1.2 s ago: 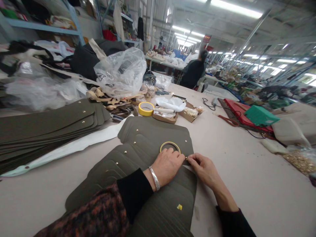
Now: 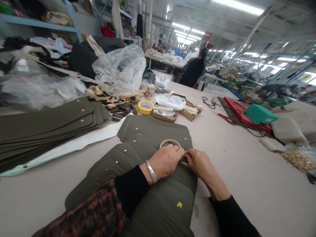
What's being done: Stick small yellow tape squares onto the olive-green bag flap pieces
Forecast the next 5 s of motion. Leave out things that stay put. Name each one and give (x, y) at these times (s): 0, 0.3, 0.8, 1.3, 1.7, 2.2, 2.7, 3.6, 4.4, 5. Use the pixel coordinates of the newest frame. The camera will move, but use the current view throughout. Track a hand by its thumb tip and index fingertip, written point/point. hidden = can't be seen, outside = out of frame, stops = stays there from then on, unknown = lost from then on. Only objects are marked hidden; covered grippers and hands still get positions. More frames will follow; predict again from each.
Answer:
thin yellow tape roll: (170, 147) (172, 148) (172, 150) (172, 152) (175, 148) (170, 149) (168, 150) (173, 150) (176, 151) (172, 147)
small yellow tape square: hidden hidden (184, 156) (187, 155) (189, 154) (186, 152) (187, 156) (189, 170) stops
small yellow tape square: hidden hidden hidden hidden hidden hidden hidden (183, 155) (192, 156) (188, 158)
left hand: (180, 157)/(180, 159) (178, 157)/(181, 158) (181, 159)/(188, 146) (183, 158)/(183, 160) (185, 155)/(184, 158) (179, 160)/(179, 162) (179, 159)/(178, 160) (183, 160)/(190, 146) (187, 159)/(185, 162) (180, 157)/(180, 159)
right hand: (186, 155)/(183, 158) (186, 164)/(188, 172) (188, 160)/(183, 159) (189, 160)/(186, 162) (190, 151)/(190, 156) (188, 151)/(186, 154) (189, 154)/(185, 154) (190, 160)/(185, 157) (193, 153)/(193, 157) (190, 158)/(188, 161)

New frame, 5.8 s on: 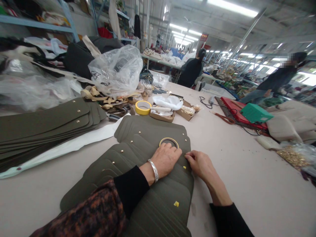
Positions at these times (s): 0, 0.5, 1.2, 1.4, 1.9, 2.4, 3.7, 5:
small yellow tape square: hidden hidden (183, 154) (184, 153) (187, 149) hidden (186, 165) (186, 165)
left hand: (176, 156)/(177, 157) (179, 158)/(182, 159) (179, 157)/(181, 156) (179, 154)/(179, 157) (176, 154)/(176, 156) (176, 155)/(176, 156) (177, 154)/(183, 140) (174, 151)/(175, 153)
right hand: (187, 156)/(185, 159) (190, 160)/(187, 164) (186, 158)/(182, 160) (186, 156)/(182, 157) (189, 148)/(189, 152) (188, 147)/(189, 144) (184, 153)/(179, 151) (185, 150)/(184, 153)

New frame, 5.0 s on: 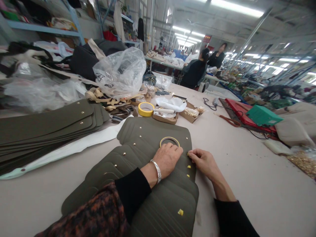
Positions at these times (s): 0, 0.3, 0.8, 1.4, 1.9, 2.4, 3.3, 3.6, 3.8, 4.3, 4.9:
small yellow tape square: (188, 153) hidden hidden hidden (186, 164) (186, 164) (186, 164) (186, 164) (186, 164) (186, 164) hidden
small yellow tape square: hidden hidden hidden hidden (180, 153) (181, 152) (190, 148) (187, 147) (187, 149) (187, 152) (187, 156)
left hand: (178, 154)/(179, 156) (177, 154)/(178, 156) (176, 154)/(179, 157) (180, 152)/(184, 155) (181, 156)/(186, 142) (182, 158)/(187, 145) (175, 153)/(176, 156) (175, 155)/(176, 158) (176, 155)/(176, 157) (176, 155)/(176, 156) (174, 152)/(174, 154)
right hand: (189, 154)/(188, 157) (191, 152)/(191, 148) (190, 153)/(186, 157) (189, 164)/(190, 162) (187, 155)/(182, 155) (186, 156)/(183, 158) (191, 147)/(191, 152) (187, 147)/(188, 151) (188, 146)/(188, 144) (188, 148)/(185, 148) (188, 154)/(186, 156)

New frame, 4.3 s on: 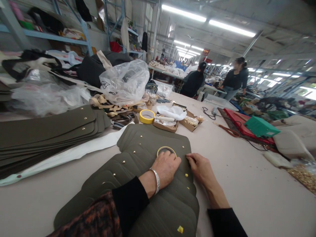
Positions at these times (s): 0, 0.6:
right hand: (189, 157)/(185, 157) (188, 164)/(186, 166)

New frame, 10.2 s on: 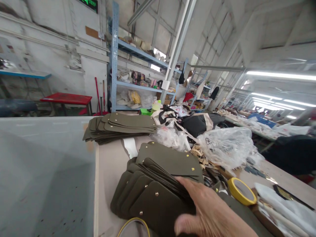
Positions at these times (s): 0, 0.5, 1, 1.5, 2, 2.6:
thin yellow tape roll: hidden hidden (136, 190) (142, 186) stops
fanned stack of olive-green flaps: (158, 199) (155, 200) (168, 225) (172, 228) (173, 221) (167, 228)
stack of olive-green flaps: (169, 161) (169, 161) (169, 161) (169, 161) (169, 169) (168, 169)
right hand: (177, 219)/(175, 181) (185, 221)/(175, 202) outside/(173, 219) (186, 162)/(182, 146) (184, 168)/(181, 157) (214, 230)/(197, 224)

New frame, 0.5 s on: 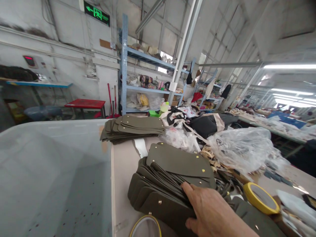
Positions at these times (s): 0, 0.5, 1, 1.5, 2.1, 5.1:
thin yellow tape roll: hidden (147, 186) (153, 183) (153, 182) (153, 183) hidden
fanned stack of olive-green flaps: (165, 197) (178, 222) (182, 225) (183, 219) (177, 225) hidden
right hand: (195, 221)/(185, 202) outside/(183, 218) (195, 163)/(191, 147) (194, 170)/(190, 159) (226, 233)/(208, 225) unknown

